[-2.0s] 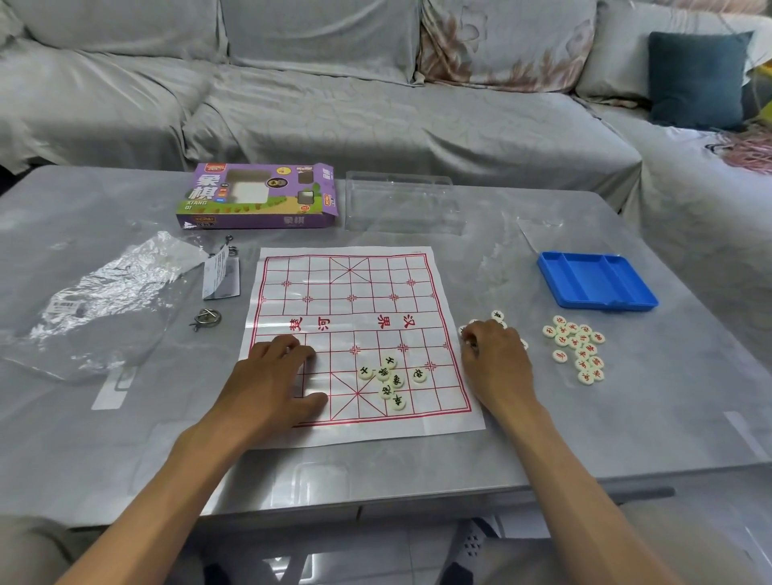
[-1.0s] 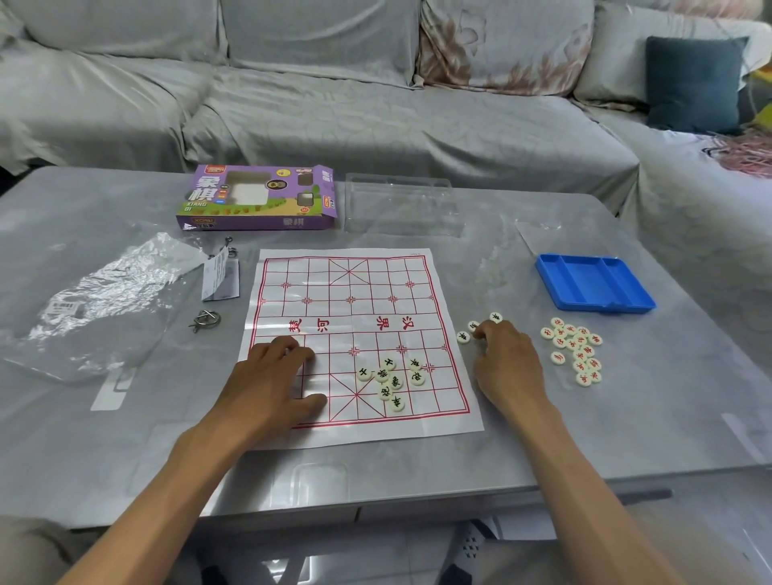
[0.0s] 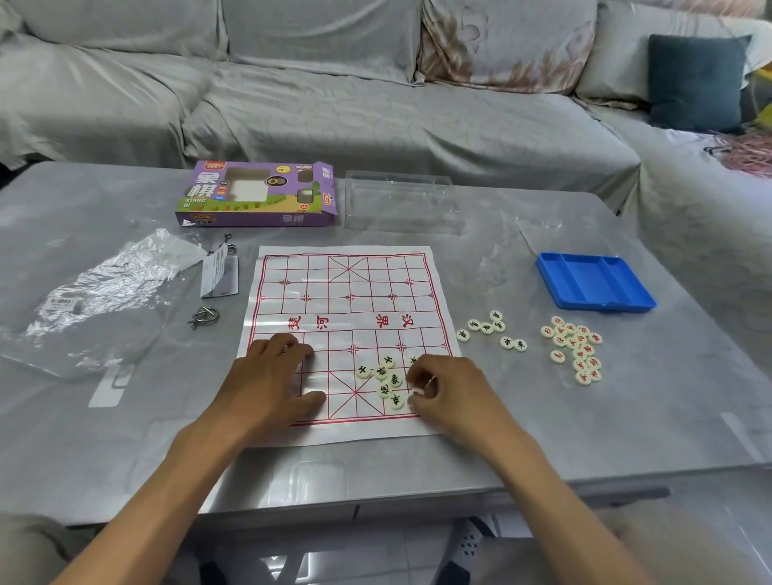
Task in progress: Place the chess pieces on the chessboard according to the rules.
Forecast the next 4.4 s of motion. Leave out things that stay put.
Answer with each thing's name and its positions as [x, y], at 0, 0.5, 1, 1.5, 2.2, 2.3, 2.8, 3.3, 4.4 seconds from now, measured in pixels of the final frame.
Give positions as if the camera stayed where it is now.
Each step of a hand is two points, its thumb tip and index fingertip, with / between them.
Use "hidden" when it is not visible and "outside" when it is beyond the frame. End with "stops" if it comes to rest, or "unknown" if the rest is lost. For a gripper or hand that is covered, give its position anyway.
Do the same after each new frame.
round chess piece with black character: [463, 335] [466, 337] [403, 362] stops
round chess piece with black character: [507, 343] [507, 343] [507, 343] [498, 340] [387, 382] [364, 390] stops
round chess piece with black character: [487, 328] [487, 328] [487, 328] [487, 328] [487, 328] [487, 328] [470, 332] hidden [351, 379]
right hand: [411, 393]/[406, 383] [470, 333]/[463, 330] [428, 332]/[427, 335] [507, 335]/[500, 334] [367, 388]/[364, 386] [408, 341]/[401, 338] [476, 328]/[470, 323] [385, 348]/[379, 340] [423, 326]/[422, 322]

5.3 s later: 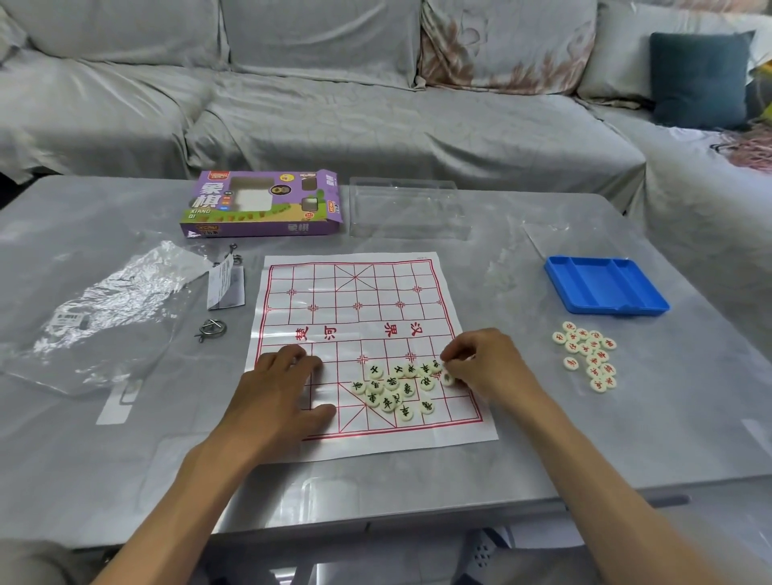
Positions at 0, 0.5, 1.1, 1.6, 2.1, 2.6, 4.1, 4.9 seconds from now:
round chess piece with black character: [448, 378] [448, 391] [453, 399] stops
round chess piece with red character: hidden hidden hidden hidden [455, 301] [400, 305] stops
round chess piece with red character: hidden hidden hidden hidden [471, 307] [411, 312] stops
round chess piece with red character: hidden hidden hidden hidden hidden hidden [404, 299] [387, 314]
right hand: [450, 360]/[440, 355] [442, 359]/[438, 361] [578, 359]/[577, 356] [557, 358]/[559, 357] [447, 296]/[448, 289] [467, 300]/[473, 291] [387, 300]/[392, 299] [442, 274]/[440, 274]

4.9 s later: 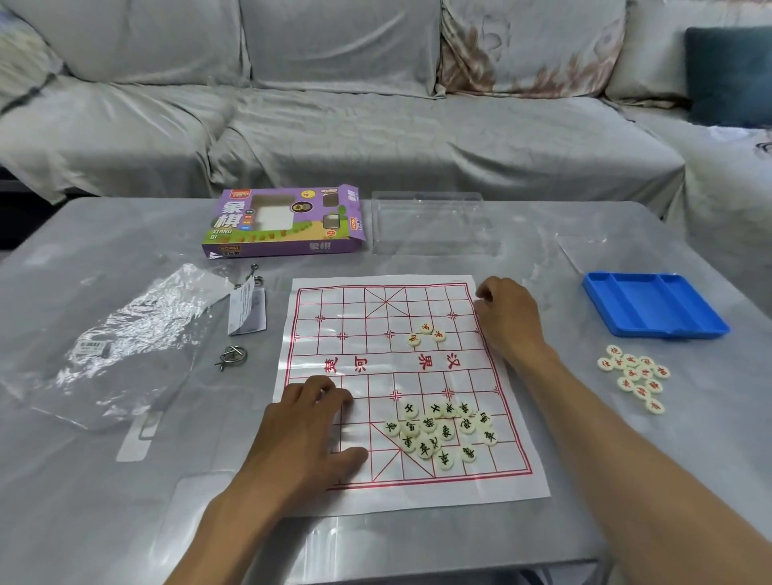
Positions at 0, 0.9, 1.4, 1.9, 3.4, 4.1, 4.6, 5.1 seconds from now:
right hand: [472, 295]/[469, 295] [596, 354]/[617, 349] [543, 337]/[553, 344] [554, 374]/[569, 355] [414, 313]/[411, 309] [547, 347]/[546, 344] [449, 316]/[447, 317] [516, 353]/[534, 342]

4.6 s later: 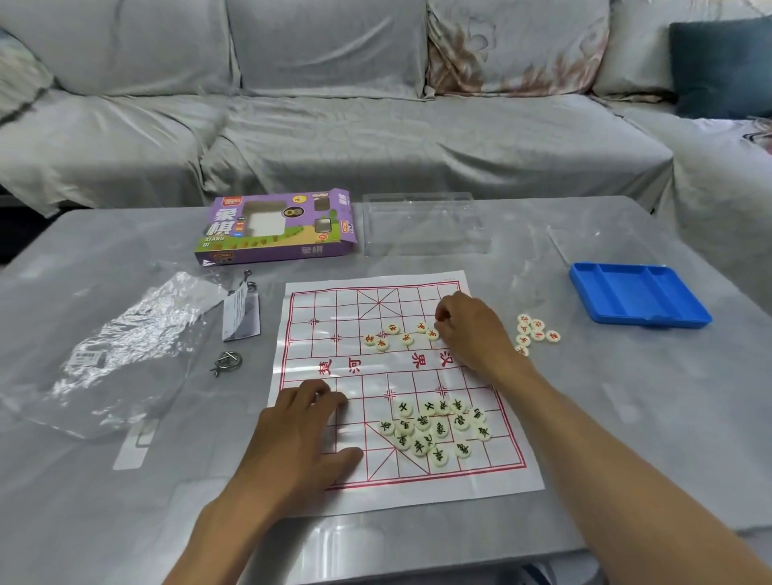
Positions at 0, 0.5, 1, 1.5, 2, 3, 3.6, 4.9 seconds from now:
right hand: [441, 314]/[439, 315] [507, 349]/[526, 337] [510, 329]/[509, 328] [403, 330]/[398, 320] [410, 332]/[400, 318] [533, 328]/[529, 312] [388, 332]/[382, 328] [507, 331]/[517, 326]

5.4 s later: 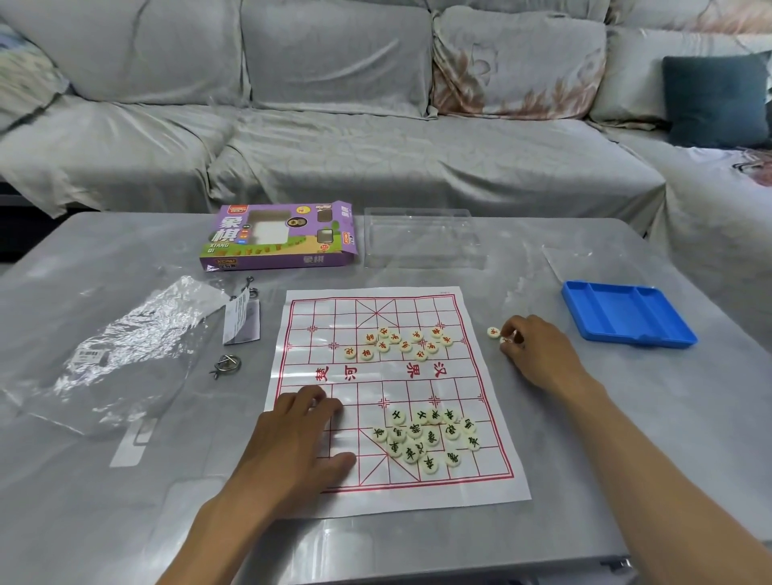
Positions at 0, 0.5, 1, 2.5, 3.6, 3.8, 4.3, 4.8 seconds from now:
left hand: [353, 454]/[347, 405] [352, 453]/[345, 407] [352, 452]/[348, 403] [352, 453]/[348, 404] [352, 451]/[348, 402] [351, 452]/[347, 404] [350, 453]/[344, 409] [369, 450]/[368, 414]
right hand: [501, 339]/[503, 334] [493, 329]/[493, 328] [474, 308]/[471, 308] [399, 316]/[397, 315] [421, 325]/[422, 331] [430, 314]/[431, 330] [441, 300]/[439, 307] [466, 453]/[465, 450]

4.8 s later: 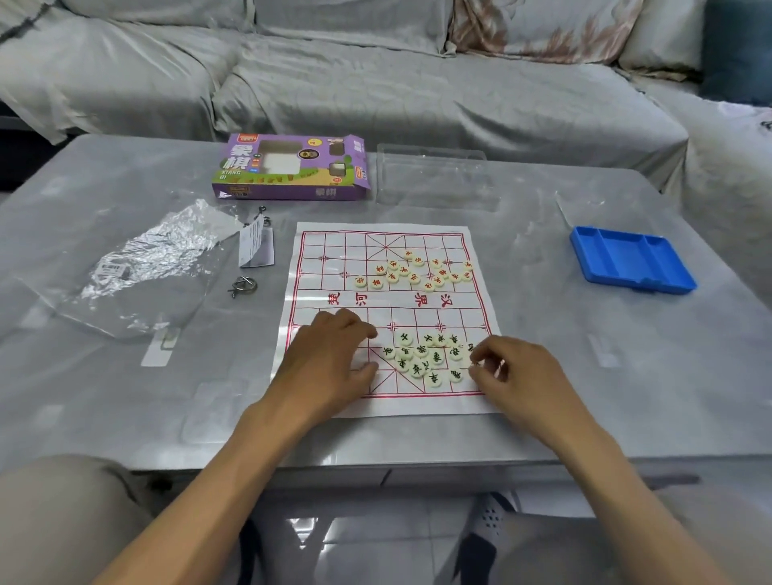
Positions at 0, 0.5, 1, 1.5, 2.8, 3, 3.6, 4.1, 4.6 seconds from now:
round chess piece with black general character: hidden [402, 337] [402, 337] [402, 337] [394, 390] stops
left hand: [380, 362]/[380, 333] [389, 371]/[390, 349] [361, 352]/[365, 340] [369, 345]/[374, 330] [369, 389]/[377, 372] [371, 391]/[378, 378] [372, 388]/[379, 375] [375, 388]/[379, 372] [364, 365]/[371, 353]
right hand: [470, 369]/[468, 367] [429, 368]/[428, 364] [420, 345]/[415, 324] [400, 328]/[397, 322] [396, 397]/[390, 385] [396, 396]/[392, 384] [423, 350]/[430, 341] [409, 355]/[422, 344] [401, 345]/[416, 337]

